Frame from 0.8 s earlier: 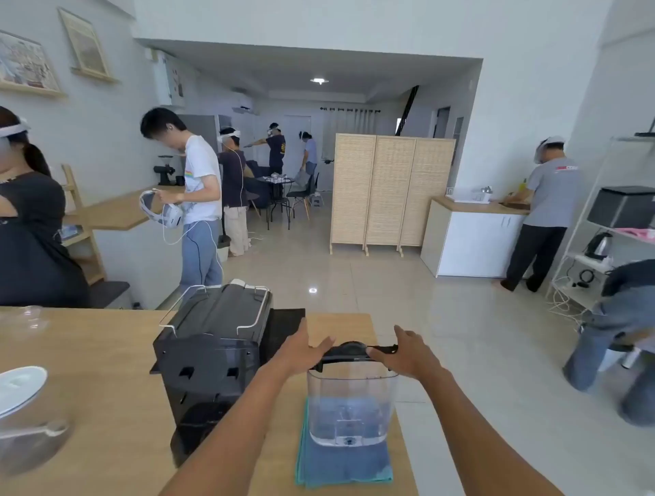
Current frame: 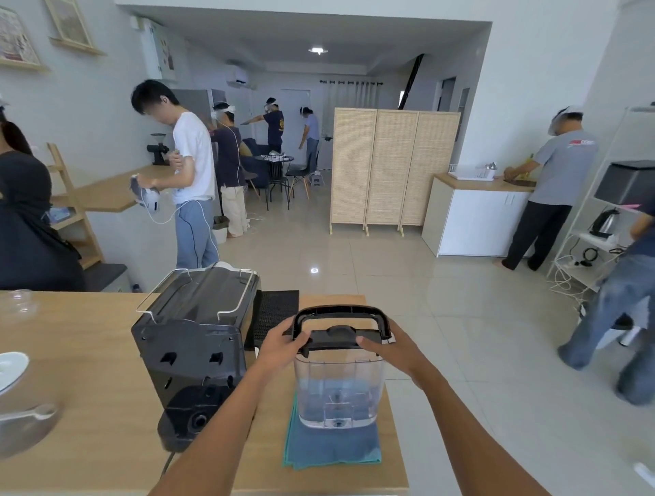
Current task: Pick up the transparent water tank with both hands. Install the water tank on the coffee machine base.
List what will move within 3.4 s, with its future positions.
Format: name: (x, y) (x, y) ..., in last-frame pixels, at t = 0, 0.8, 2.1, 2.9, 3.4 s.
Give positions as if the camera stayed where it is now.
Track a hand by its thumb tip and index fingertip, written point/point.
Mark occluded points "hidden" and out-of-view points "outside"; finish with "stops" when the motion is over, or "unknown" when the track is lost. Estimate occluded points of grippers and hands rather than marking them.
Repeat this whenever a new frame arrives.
transparent water tank with black lid: (340, 376) (338, 380) (327, 381) (183, 378) (156, 368)
left hand: (308, 333)/(307, 320) (304, 326)/(304, 312) (311, 375)/(291, 324) (158, 371)/(131, 315) (139, 355)/(123, 305)
right hand: (357, 339)/(369, 316) (369, 324)/(378, 313) (344, 379)/(361, 320) (202, 375)/(251, 309) (171, 358)/(228, 301)

